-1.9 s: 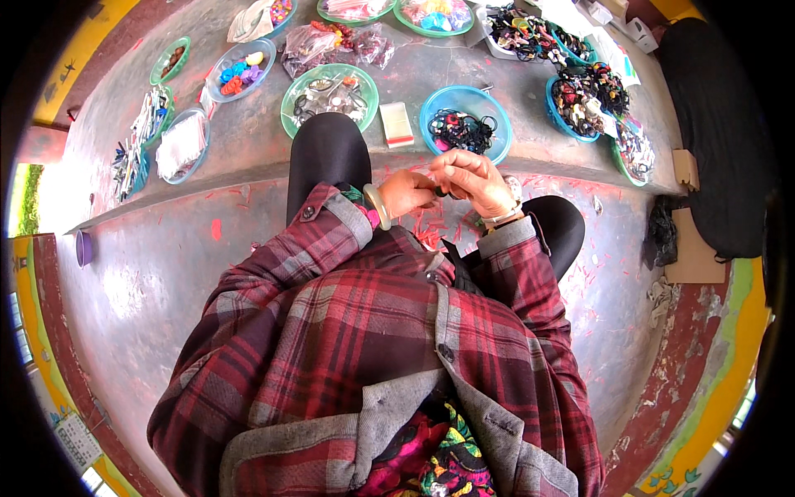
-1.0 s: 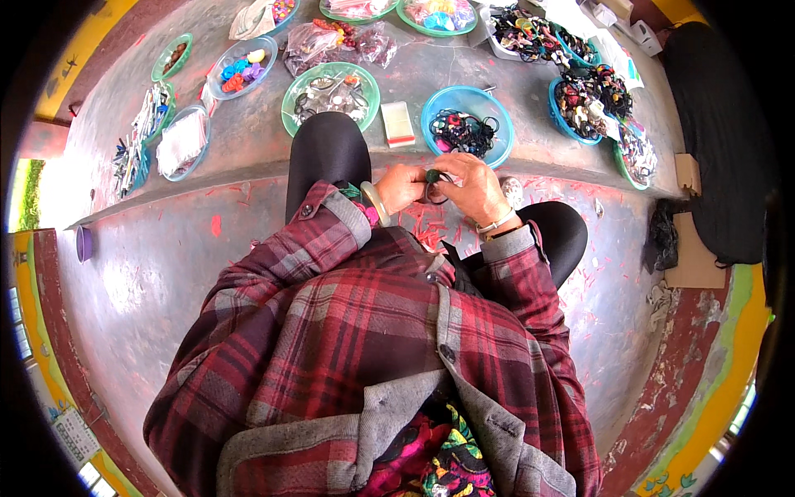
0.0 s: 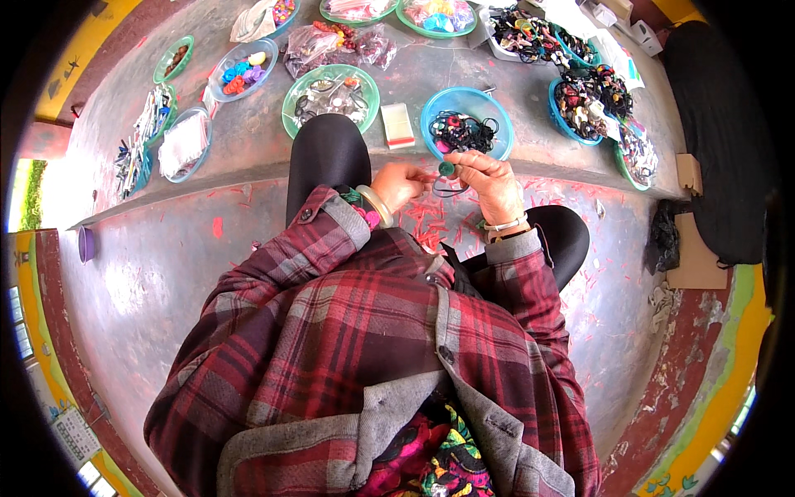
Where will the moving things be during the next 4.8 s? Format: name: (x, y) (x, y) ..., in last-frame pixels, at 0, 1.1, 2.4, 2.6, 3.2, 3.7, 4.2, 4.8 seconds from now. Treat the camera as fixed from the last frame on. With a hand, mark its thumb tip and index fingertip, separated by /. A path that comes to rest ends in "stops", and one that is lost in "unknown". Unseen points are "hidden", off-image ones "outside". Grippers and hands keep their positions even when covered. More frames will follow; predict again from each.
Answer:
black hair tie with green button: (447, 175) (432, 190) (440, 183) (437, 185) (439, 185) (434, 193) (432, 194) (433, 174)
left hand: (424, 188)/(428, 181) (425, 184)/(432, 180) (429, 185)/(440, 181) (430, 184)/(441, 181) (425, 179)/(436, 176) (426, 182)/(439, 177) (427, 186)/(442, 176) (416, 165)/(431, 157)
right hand: (460, 171)/(450, 159) (440, 188)/(441, 186) (444, 180)/(442, 175) (443, 182)/(440, 175) (441, 183)/(438, 177) (440, 187)/(438, 180) (443, 191)/(437, 184) (446, 168)/(456, 144)

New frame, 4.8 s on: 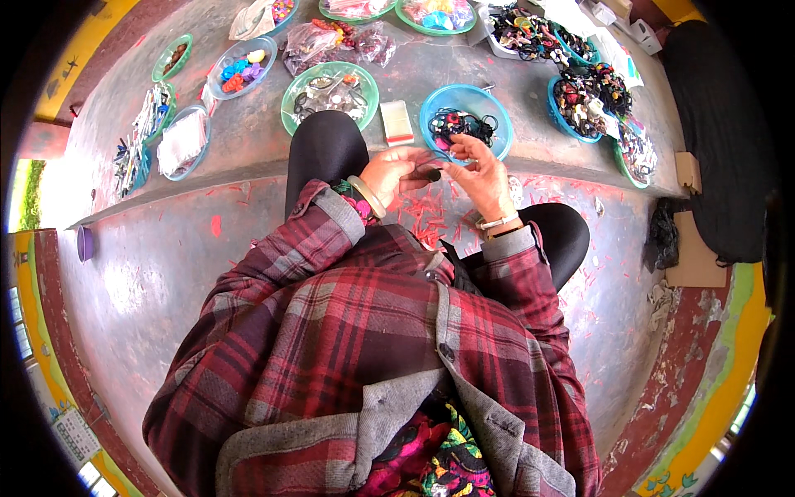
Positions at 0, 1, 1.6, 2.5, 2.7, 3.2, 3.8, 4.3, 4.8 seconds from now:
black hair tie with green button: (431, 170) (429, 188) (429, 187) (424, 199) (421, 202) (423, 201) (423, 184) stops
small clear plastic bag with red strip: (429, 165) (429, 179) (429, 178) (429, 191) (427, 192) (424, 192) (417, 169) stops
left hand: (415, 161)/(429, 153) (421, 173)/(437, 165) (424, 169)/(436, 165) (428, 176)/(440, 171) (425, 176)/(437, 171) (421, 169)/(433, 168) (405, 149)/(416, 142) stops
right hand: (445, 165)/(454, 141) (447, 180)/(440, 170) (446, 177)/(442, 171) (442, 205)/(429, 194) (444, 202)/(429, 188) (441, 196)/(425, 183) (438, 174)/(436, 171) stops

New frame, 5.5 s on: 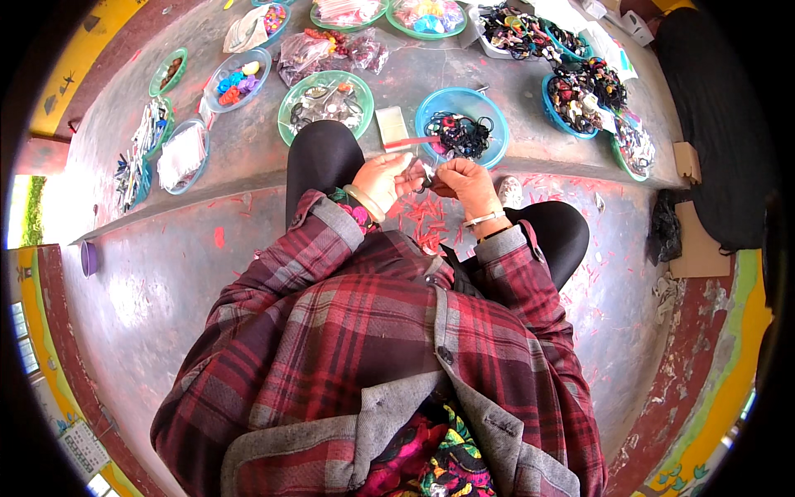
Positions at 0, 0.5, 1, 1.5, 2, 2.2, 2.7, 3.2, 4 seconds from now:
small clear plastic bag with red strip: (414, 164) (417, 166) (424, 173) (428, 177) (424, 175) (420, 177) (422, 175) (420, 175) hidden
left hand: (403, 154)/(414, 156) (411, 158)/(420, 160) (424, 180)/(431, 177) (429, 192)/(433, 187) (429, 183)/(434, 181) (417, 162)/(427, 163) (407, 155)/(420, 157) (406, 159)/(419, 159) (422, 180)/(434, 176)

